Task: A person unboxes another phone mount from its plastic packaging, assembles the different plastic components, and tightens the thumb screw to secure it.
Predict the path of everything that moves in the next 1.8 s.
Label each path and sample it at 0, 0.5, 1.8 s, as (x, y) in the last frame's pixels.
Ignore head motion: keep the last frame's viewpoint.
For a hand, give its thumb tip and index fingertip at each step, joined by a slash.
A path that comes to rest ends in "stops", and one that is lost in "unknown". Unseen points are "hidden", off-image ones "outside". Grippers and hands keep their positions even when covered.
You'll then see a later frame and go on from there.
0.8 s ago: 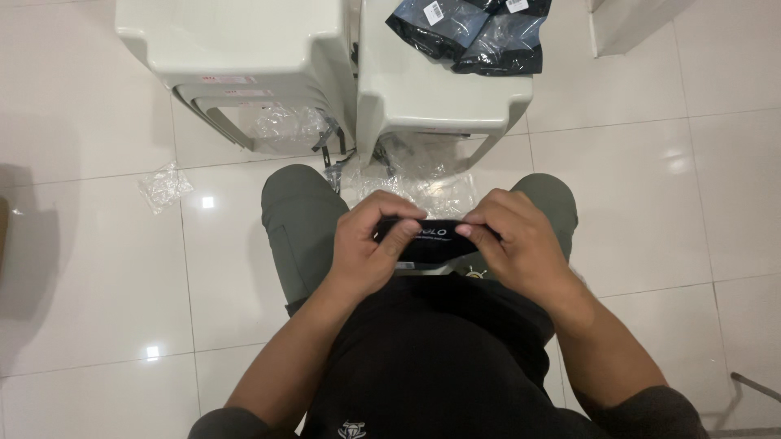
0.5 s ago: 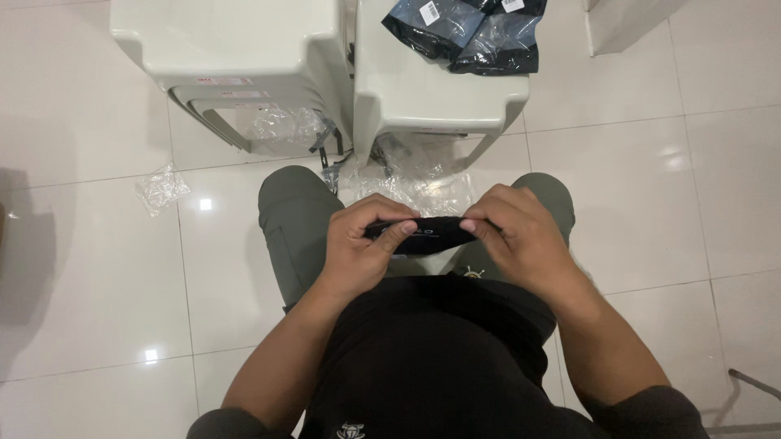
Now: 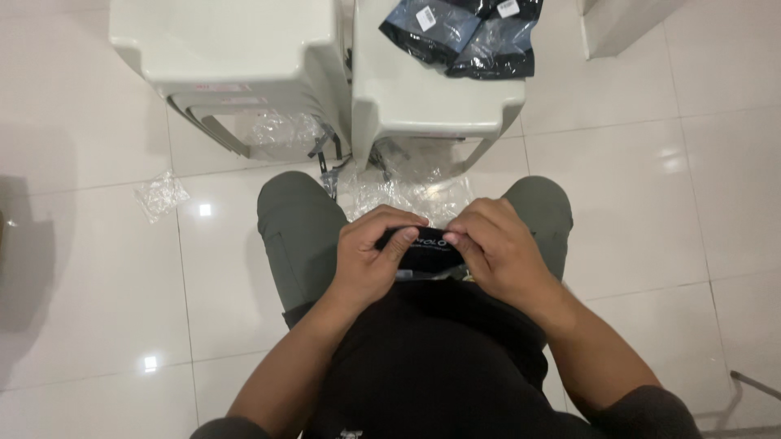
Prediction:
black Camolo plastic pouch: (427, 255) (422, 241) (400, 200)
left hand: (420, 233)/(425, 234) (400, 223)/(412, 227) (333, 177)/(350, 185)
right hand: (447, 239)/(448, 241) (439, 240)/(444, 228) (482, 168)/(485, 182)

